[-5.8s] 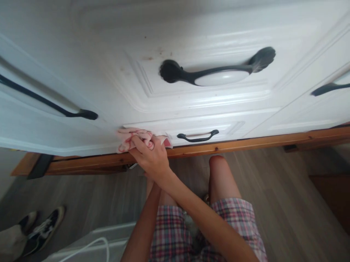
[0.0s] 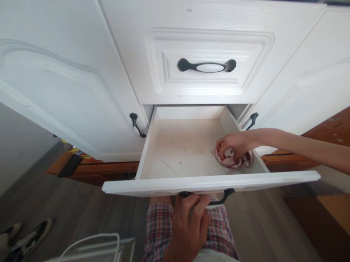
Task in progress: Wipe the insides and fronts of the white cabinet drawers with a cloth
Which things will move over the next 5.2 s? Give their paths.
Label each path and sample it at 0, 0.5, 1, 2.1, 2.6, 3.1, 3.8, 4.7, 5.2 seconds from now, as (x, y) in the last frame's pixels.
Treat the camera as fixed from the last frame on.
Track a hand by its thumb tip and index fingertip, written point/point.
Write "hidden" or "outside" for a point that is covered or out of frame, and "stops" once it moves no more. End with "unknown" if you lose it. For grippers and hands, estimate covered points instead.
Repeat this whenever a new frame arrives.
pink and red patterned cloth: (231, 156) (213, 166) (198, 147) (170, 140) (169, 159) (160, 118) (155, 170) (240, 153) (221, 111)
left hand: (200, 207)/(208, 198) (199, 202)/(207, 197) (198, 206)/(206, 200) (196, 207)/(204, 201) (197, 207)/(205, 198) (196, 204)/(205, 200) (193, 202)/(204, 201) (195, 205)/(206, 199) (197, 206)/(207, 199)
right hand: (234, 160)/(224, 162) (217, 175)/(201, 174) (198, 143)/(184, 143) (169, 145)/(162, 138) (175, 156)/(163, 154) (159, 123)/(161, 111) (172, 178)/(153, 172) (228, 159)/(229, 156) (213, 118)/(216, 119)

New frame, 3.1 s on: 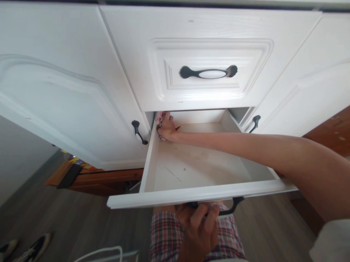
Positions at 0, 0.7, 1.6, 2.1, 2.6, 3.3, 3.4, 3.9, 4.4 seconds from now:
pink and red patterned cloth: (162, 124) (160, 179) (245, 156) (223, 114) (176, 118) (229, 136) (240, 140) (321, 168) (249, 118)
white drawer with black handle: (208, 188) (207, 189) (206, 188) (207, 186) (209, 183) (208, 171) (205, 160) (197, 127) (197, 128)
left hand: (205, 214)/(214, 209) (201, 212)/(213, 209) (204, 214)/(215, 208) (205, 215)/(216, 207) (205, 211)/(216, 204) (198, 191)/(209, 186) (196, 181)/(206, 174) (189, 145)/(196, 132) (164, 193)/(163, 186)
right hand: (161, 129)/(162, 116) (178, 187)/(159, 181) (234, 163)/(234, 160) (215, 121)/(218, 122) (177, 127)/(178, 126) unknown

